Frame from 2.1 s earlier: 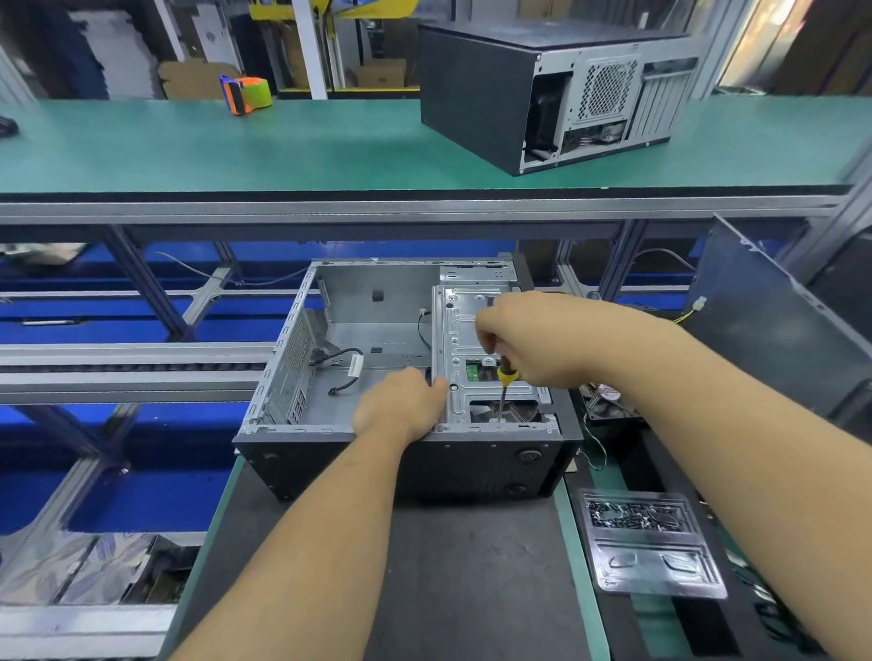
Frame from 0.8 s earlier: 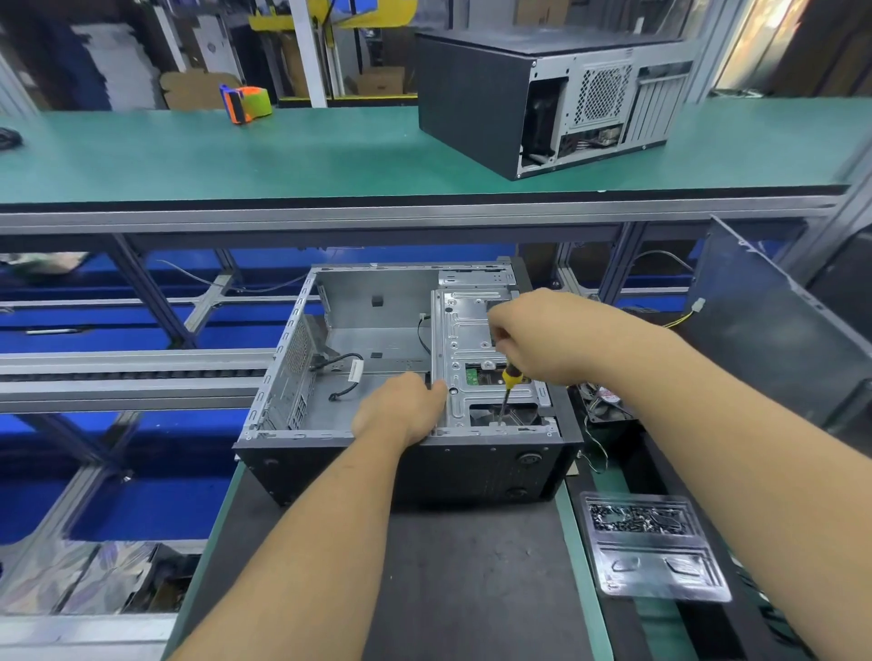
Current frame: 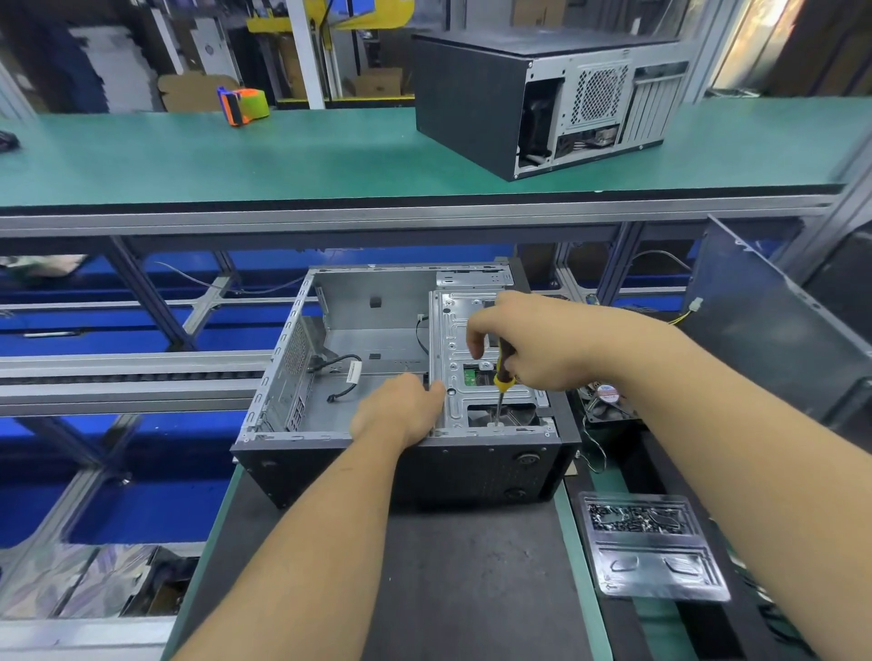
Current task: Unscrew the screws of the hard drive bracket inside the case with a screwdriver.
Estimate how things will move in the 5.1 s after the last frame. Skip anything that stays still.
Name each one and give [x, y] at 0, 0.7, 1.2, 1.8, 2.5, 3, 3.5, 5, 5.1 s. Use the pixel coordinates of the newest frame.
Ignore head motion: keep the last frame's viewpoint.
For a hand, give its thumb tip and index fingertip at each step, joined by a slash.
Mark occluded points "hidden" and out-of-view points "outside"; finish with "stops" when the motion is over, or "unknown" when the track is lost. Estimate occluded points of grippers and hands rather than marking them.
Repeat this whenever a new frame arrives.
yellow-handled screwdriver: [503, 380] [504, 379] [504, 376] [503, 379] [493, 371] [498, 359] [506, 367] [516, 379] [509, 379]
left hand: [431, 381]/[415, 413] [430, 382]/[415, 413] [431, 382]/[416, 414] [426, 377]/[414, 409] [425, 375]/[414, 396] [426, 369]/[420, 387] [426, 373]/[421, 388] [439, 377]/[419, 409] [438, 378]/[418, 411]
right hand: [508, 361]/[474, 358] [509, 372]/[476, 358] [511, 363]/[480, 356] [505, 367]/[479, 353] [497, 353]/[470, 328] [483, 330]/[479, 310] [493, 336]/[497, 321] [500, 339]/[522, 350] [504, 353]/[496, 352]

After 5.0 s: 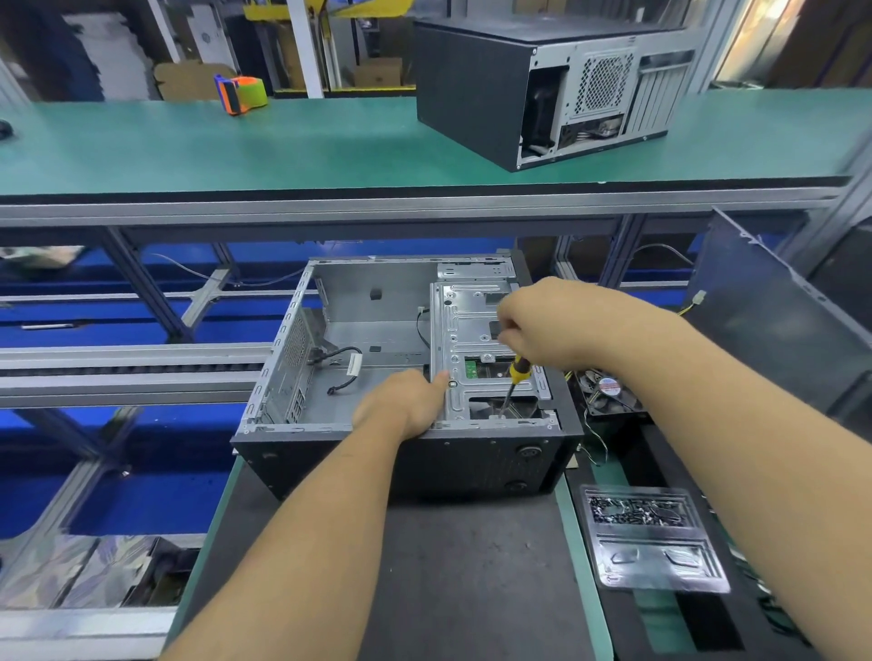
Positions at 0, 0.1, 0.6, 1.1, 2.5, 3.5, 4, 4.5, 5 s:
yellow-handled screwdriver: [519, 371] [512, 371] [501, 369] [493, 360] [511, 365] [513, 369] [507, 363] [512, 371] [514, 361]
left hand: [441, 369]/[420, 402] [440, 370]/[419, 404] [440, 371]/[419, 407] [439, 371]/[417, 401] [438, 371]/[420, 401] [461, 377]/[426, 400] [461, 376]/[424, 402] [484, 390]/[431, 370] [501, 410]/[470, 359]
right hand: [503, 330]/[525, 341] [507, 345]/[499, 344] [499, 337]/[492, 339] [481, 327]/[479, 310] [483, 316]/[523, 333] [481, 314]/[524, 334] [482, 369]/[482, 337] [515, 358]/[487, 341] [504, 360]/[484, 347]

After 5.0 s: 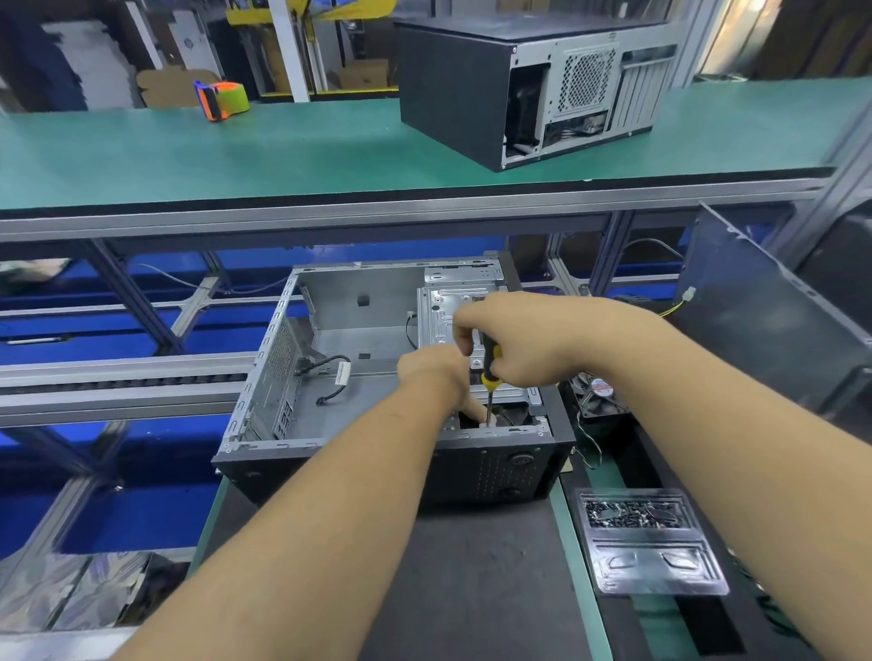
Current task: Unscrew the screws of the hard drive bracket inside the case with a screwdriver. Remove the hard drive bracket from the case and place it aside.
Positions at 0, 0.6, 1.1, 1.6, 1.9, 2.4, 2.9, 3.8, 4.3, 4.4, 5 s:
yellow-handled screwdriver: [490, 377] [493, 374] [494, 374] [496, 369] [508, 356] [514, 338] [605, 420] [541, 549] stops
left hand: [492, 415]/[459, 364] [496, 415]/[459, 366] [498, 416]/[457, 368] [498, 418]/[453, 388] [454, 352]/[446, 369] [503, 401]/[486, 401] [445, 365]/[437, 364] [582, 349]/[578, 390] [686, 423]/[673, 423] [669, 397]/[655, 391] [401, 363]/[392, 358]
right hand: [490, 367]/[469, 354] [458, 340]/[493, 342] [451, 339]/[495, 343] [491, 347]/[474, 316] [506, 329]/[494, 298] [515, 307]/[517, 277] [610, 378]/[612, 367] [612, 406]/[589, 408] [634, 429]/[630, 418] [636, 445]/[622, 444] [615, 365]/[599, 391]

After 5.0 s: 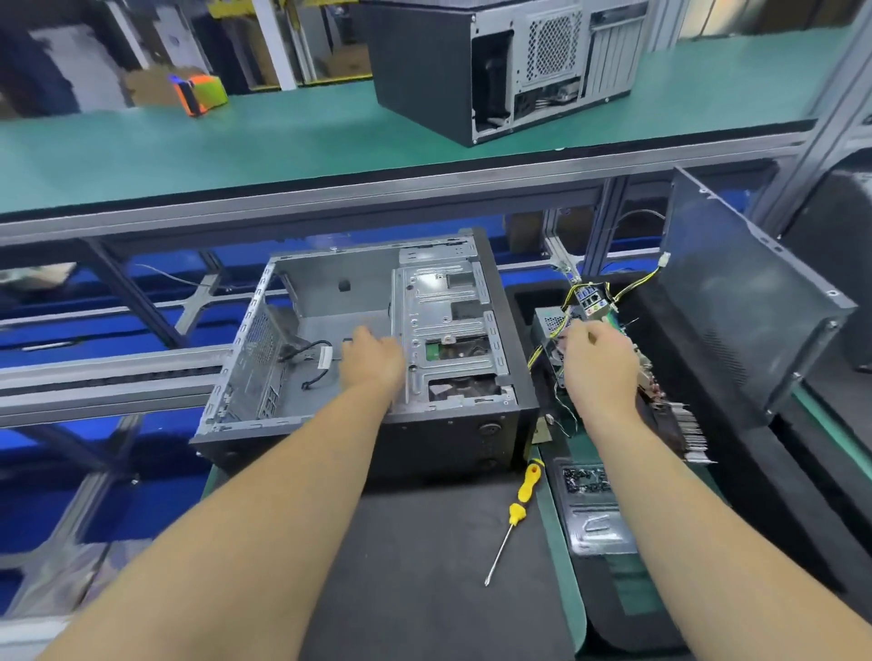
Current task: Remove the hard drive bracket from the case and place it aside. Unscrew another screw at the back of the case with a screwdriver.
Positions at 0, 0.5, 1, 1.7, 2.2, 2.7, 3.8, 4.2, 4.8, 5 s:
yellow-handled screwdriver: [516, 514] [516, 514] [516, 514] [516, 514] [516, 514] [516, 514] [516, 514] [524, 515] [347, 590] [272, 655]
hard drive with green circuit board: [455, 349] [430, 349] [297, 362] [533, 283] [564, 322] [589, 353] [602, 352] [590, 358] stops
left hand: [376, 343]/[369, 339] [384, 357]/[395, 363] [243, 333]/[250, 334] [487, 258]/[491, 269] unknown
right hand: [580, 332]/[566, 359] [445, 325]/[458, 316] [447, 320]/[458, 323] [568, 310]/[552, 314] [592, 350]/[600, 341] [631, 344]/[630, 341] [549, 433]/[562, 438] [543, 494]/[519, 478] [381, 593]/[392, 587] [278, 654]/outside

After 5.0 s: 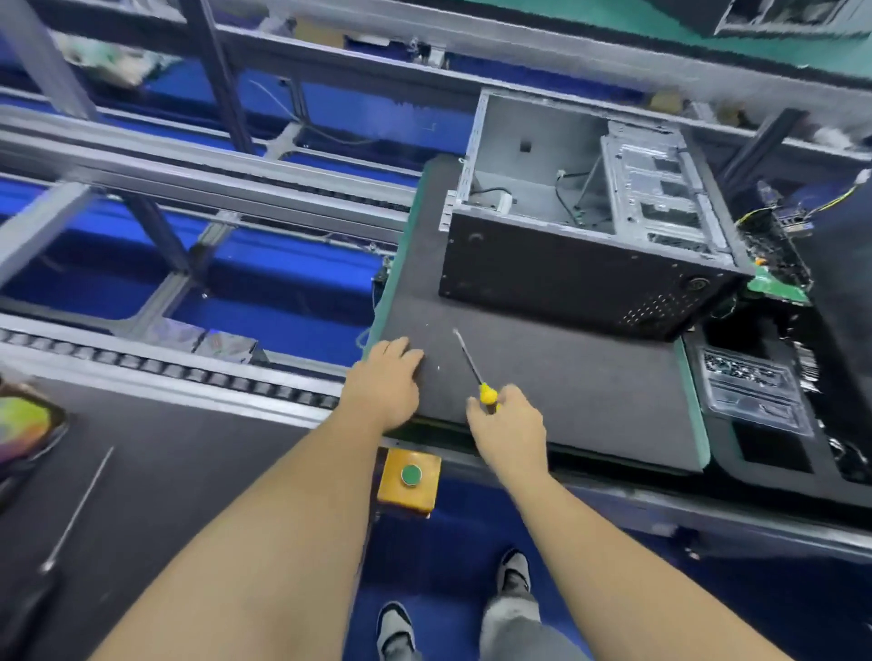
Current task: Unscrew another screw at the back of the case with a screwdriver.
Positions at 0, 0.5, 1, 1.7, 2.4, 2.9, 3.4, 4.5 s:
yellow-handled screwdriver: [488, 394] [423, 448] [524, 333] outside outside [842, 239] [727, 232] [742, 228]
open computer case with power supply: outside outside outside outside outside outside [817, 258] [601, 232]
left hand: [408, 379]/[417, 354] [408, 366]/[418, 360] [506, 260]/[515, 283] outside [846, 256]/[847, 256] [798, 234]/[791, 239] [694, 201]/[676, 198] [560, 217]/[550, 190]
right hand: [478, 401]/[490, 416] [409, 469]/[425, 471] [510, 354]/[525, 361] outside outside [825, 272]/[824, 275] [712, 265]/[721, 259] [717, 191]/[697, 233]

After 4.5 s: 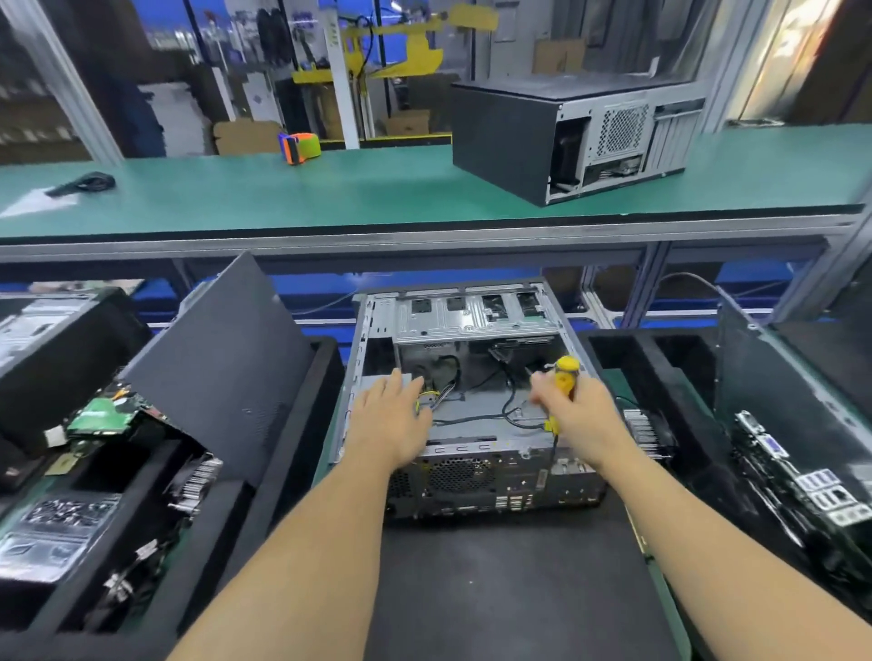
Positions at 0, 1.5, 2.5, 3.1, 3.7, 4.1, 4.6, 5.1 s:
yellow-handled screwdriver: [556, 413] [527, 356] [456, 353] [446, 350] [463, 327] [508, 434] [507, 442] [506, 444]
open computer case with power supply: [474, 402] [447, 375] [417, 372] [394, 364] [384, 355] [387, 360] [395, 361] [394, 363]
left hand: [424, 403]/[417, 374] [398, 379]/[401, 358] [387, 377]/[369, 393] [418, 383]/[411, 387] [419, 368]/[410, 376] [416, 380]/[410, 375] stops
right hand: [530, 375]/[538, 407] [528, 369]/[532, 346] [457, 366]/[459, 362] [445, 359]/[443, 367] [452, 331]/[452, 320] [502, 435]/[504, 452] [501, 437]/[512, 464] [500, 438]/[506, 462]

